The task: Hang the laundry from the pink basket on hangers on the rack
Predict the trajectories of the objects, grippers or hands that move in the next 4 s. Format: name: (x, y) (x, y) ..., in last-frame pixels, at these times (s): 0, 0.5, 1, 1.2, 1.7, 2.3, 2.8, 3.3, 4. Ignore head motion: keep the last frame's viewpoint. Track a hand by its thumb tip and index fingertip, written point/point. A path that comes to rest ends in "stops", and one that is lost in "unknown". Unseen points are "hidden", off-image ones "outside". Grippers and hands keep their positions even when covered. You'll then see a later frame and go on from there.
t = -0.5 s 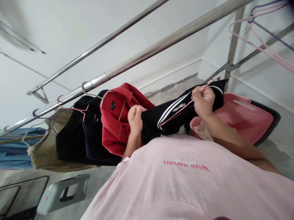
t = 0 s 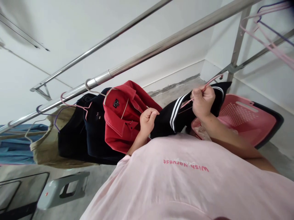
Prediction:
black polo shirt with white-striped collar: (177, 116) (182, 118) (185, 120) (183, 120) (183, 122) (186, 118) (185, 117) (183, 116) (160, 114)
pink hanger: (195, 98) (191, 104) (188, 104) (188, 102) (188, 107) (191, 112) (190, 115) (184, 109) (145, 99)
left hand: (156, 111)/(159, 115) (168, 119)/(166, 121) (177, 132)/(176, 126) (175, 128)/(171, 125) (175, 134)/(176, 122) (177, 136)/(180, 123) (175, 135)/(175, 115) (168, 128)/(165, 129) (137, 121)/(135, 124)
right hand: (195, 89)/(196, 95) (187, 98)/(191, 103) (180, 101)/(187, 105) (183, 100)/(187, 104) (189, 112)/(193, 104) (180, 125)/(178, 125) (178, 124)/(173, 116) (176, 121)/(172, 117) (182, 130)/(179, 126)

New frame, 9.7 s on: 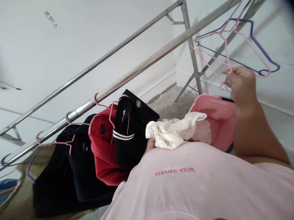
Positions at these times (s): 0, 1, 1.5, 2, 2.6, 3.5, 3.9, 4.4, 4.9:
white lace top: hidden (165, 135) (172, 132) (180, 129) (179, 136) (173, 130) (177, 129) (171, 131) (158, 128)
pink hanger: (218, 52) (187, 111) (202, 111) (226, 111) (220, 140) (219, 122) (222, 118) (225, 118) (209, 108)
right hand: (227, 74)/(222, 72) (183, 124)/(180, 120) unknown

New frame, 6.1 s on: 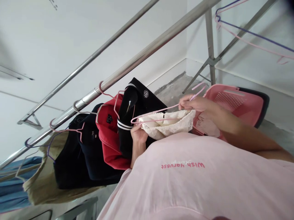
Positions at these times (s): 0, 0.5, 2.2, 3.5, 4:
white lace top: (168, 123) (181, 123) (183, 120) (203, 98) (178, 99)
pink hanger: (177, 108) (194, 113) (191, 108) (203, 49) (163, 60)
left hand: (143, 123)/(142, 121) (148, 115)/(148, 114) (156, 116)/(153, 108) (163, 121)/(161, 114) (166, 128)/(167, 124)
right hand: (180, 104)/(182, 109) (196, 111)/(197, 114) (192, 108)/(194, 112) (232, 94)/(229, 82) (175, 90)/(178, 87)

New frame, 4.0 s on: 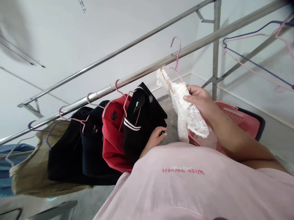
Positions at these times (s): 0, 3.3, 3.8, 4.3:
pink hanger: (175, 71) (173, 80) stops
white knit garment: hidden hidden (277, 106) (231, 183)

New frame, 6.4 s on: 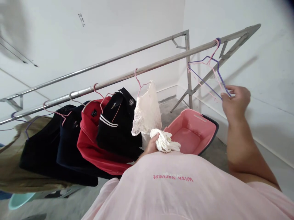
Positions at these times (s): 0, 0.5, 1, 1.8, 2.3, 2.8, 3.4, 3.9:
white knit garment: (165, 142) (165, 142) (165, 143) (170, 141) (163, 142) (174, 138) (176, 136) (173, 137)
light pink hanger: (208, 76) (209, 70) (201, 87) (183, 125) (184, 123) (185, 120) (179, 119) (174, 121)
right hand: (223, 95)/(226, 87) (224, 88)/(224, 84) unknown

